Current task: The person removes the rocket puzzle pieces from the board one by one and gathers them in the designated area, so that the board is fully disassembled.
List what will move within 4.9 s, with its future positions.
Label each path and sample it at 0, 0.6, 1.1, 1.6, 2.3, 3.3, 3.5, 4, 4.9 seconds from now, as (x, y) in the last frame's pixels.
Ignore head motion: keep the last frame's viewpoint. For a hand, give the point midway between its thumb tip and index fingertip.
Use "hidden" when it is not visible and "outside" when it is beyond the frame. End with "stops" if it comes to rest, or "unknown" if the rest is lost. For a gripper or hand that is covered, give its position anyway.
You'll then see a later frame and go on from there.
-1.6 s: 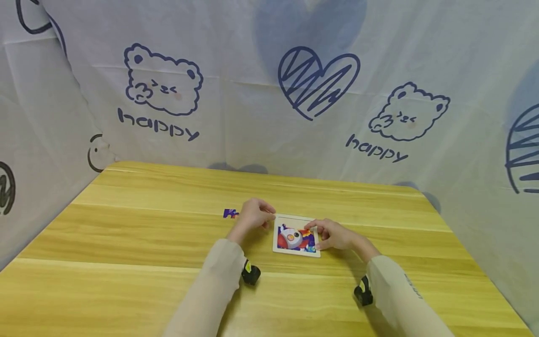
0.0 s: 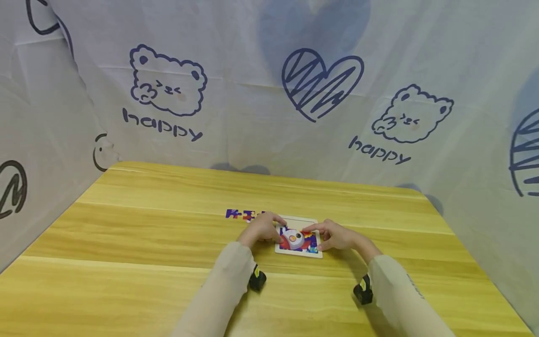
purple and white puzzle piece: (286, 233) (286, 234) (287, 232) (287, 231) (289, 230) (265, 219) (257, 219) (239, 219) (228, 226)
left hand: (282, 229) (283, 230) (282, 230) (282, 228) (283, 224) (262, 212) (254, 211) (236, 210) (226, 217)

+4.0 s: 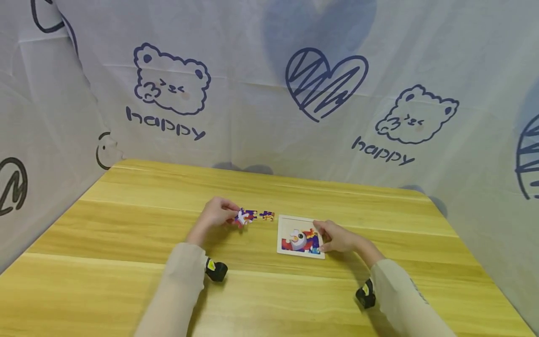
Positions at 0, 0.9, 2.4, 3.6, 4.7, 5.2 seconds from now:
purple and white puzzle piece: (241, 218) (230, 225) hidden (232, 226) stops
left hand: (238, 210) (229, 217) (260, 213) (294, 230) stops

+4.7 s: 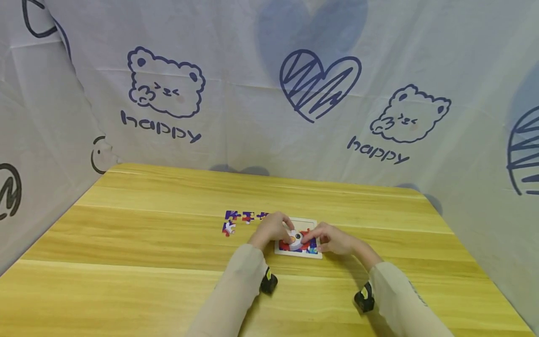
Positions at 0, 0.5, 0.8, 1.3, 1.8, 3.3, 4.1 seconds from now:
white puzzle piece with rocket window: (297, 236) (297, 235) (297, 233) (290, 228) (278, 224) (247, 228) (247, 229)
left hand: (290, 233) (290, 232) (290, 226) (283, 220) (271, 216) (242, 222) (246, 219)

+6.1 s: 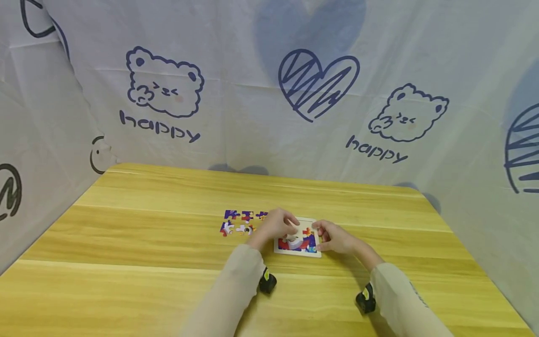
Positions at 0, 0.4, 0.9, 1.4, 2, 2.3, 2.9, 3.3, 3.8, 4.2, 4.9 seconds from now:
orange and purple puzzle piece: (309, 236) (309, 236) (309, 236) (309, 236) (309, 233) (309, 232) (301, 224) (293, 221) (278, 217) (268, 220) (262, 228)
left hand: (295, 226) (301, 232) (301, 234) (301, 235) (300, 229) (301, 228) (293, 217) (288, 213) (274, 209) (265, 211) (259, 221)

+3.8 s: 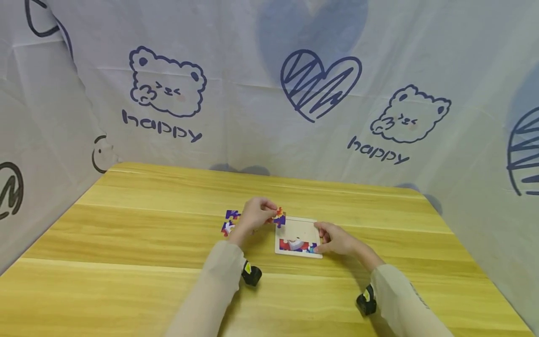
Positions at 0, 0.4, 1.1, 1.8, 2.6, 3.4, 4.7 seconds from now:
orange and purple puzzle piece: (280, 217) (269, 220) (263, 228) stops
left hand: (275, 209) (266, 211) (260, 221) (263, 220) (276, 225) (279, 242) (281, 238)

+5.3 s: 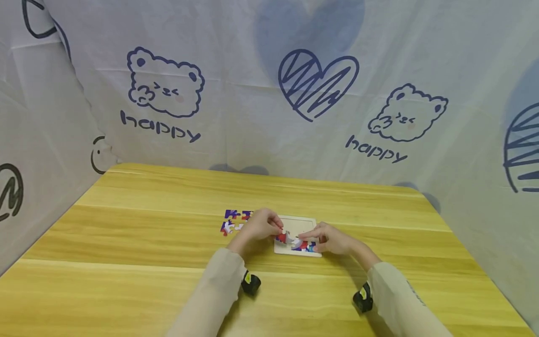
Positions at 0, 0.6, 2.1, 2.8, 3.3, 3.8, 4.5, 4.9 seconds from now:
red corner puzzle piece: (282, 238) (267, 234) (225, 243) stops
left hand: (279, 227) (264, 224) (223, 233) (227, 223) (241, 221) (260, 223) (286, 230) (291, 236)

